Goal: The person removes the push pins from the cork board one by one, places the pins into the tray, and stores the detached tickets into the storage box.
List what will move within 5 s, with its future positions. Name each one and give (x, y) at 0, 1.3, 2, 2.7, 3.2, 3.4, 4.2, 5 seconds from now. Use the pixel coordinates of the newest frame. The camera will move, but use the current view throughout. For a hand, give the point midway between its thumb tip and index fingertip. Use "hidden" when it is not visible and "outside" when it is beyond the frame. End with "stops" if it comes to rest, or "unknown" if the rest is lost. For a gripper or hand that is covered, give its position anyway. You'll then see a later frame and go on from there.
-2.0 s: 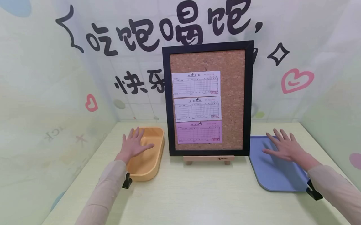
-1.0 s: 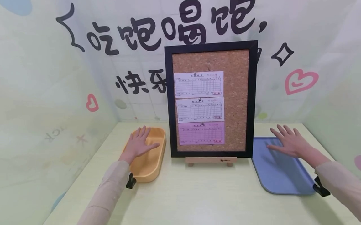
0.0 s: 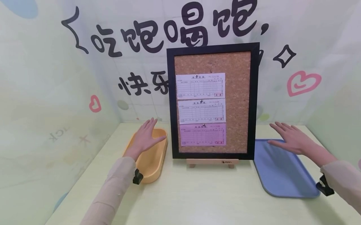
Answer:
left hand: (156, 127) (168, 98) (170, 89) stops
right hand: (265, 134) (261, 119) (254, 107) (235, 93) (221, 85) (214, 83) (196, 75) (193, 75)

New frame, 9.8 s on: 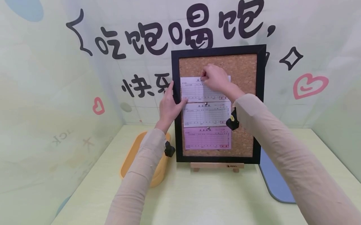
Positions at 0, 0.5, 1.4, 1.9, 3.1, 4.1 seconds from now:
small dark push pin: (202, 79) (202, 79) (203, 78) (210, 80) (216, 86) (216, 86)
right hand: (198, 78) (198, 78) (199, 80) (206, 83) (211, 87) (211, 87)

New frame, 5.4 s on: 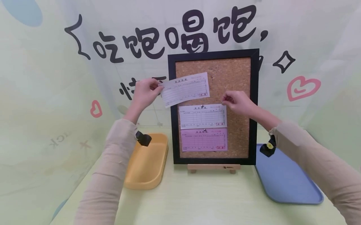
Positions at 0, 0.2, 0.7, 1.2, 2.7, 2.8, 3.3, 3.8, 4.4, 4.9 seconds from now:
white paper ticket: (186, 89) (179, 91) (161, 110) (146, 124) (149, 154) (149, 155) (150, 158) (151, 160) (156, 162) (156, 162)
small dark push pin: (222, 102) (228, 107) (244, 122) (255, 135) (264, 160) (264, 161) (263, 164) (264, 165) (266, 172) (266, 172)
left hand: (157, 86) (150, 90) (132, 108) (116, 125) (125, 158) (125, 159) (131, 163) (133, 166) (135, 168) (139, 164)
right hand: (218, 103) (223, 109) (238, 125) (249, 137) (258, 161) (258, 162) (257, 164) (258, 166) (259, 172) (260, 171)

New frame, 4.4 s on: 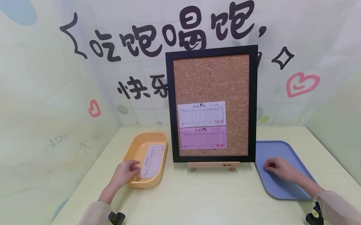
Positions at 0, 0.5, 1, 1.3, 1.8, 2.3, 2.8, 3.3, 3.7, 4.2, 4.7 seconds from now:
left hand: (134, 167) (138, 163) (155, 146) (163, 131) (168, 117) stops
right hand: (259, 169) (259, 168) (260, 158) (257, 148) (248, 135) (230, 123) (212, 112) (201, 104) (197, 103) stops

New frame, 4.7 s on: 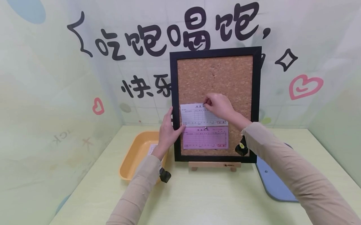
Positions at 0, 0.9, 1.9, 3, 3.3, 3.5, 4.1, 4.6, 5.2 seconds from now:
small dark push pin: (204, 104) (204, 104) (206, 105) (217, 112) stops
left hand: (174, 116) (173, 116) (174, 116) (172, 115) (172, 109) (175, 107) (177, 106) stops
right hand: (199, 104) (199, 104) (201, 107) (211, 113) stops

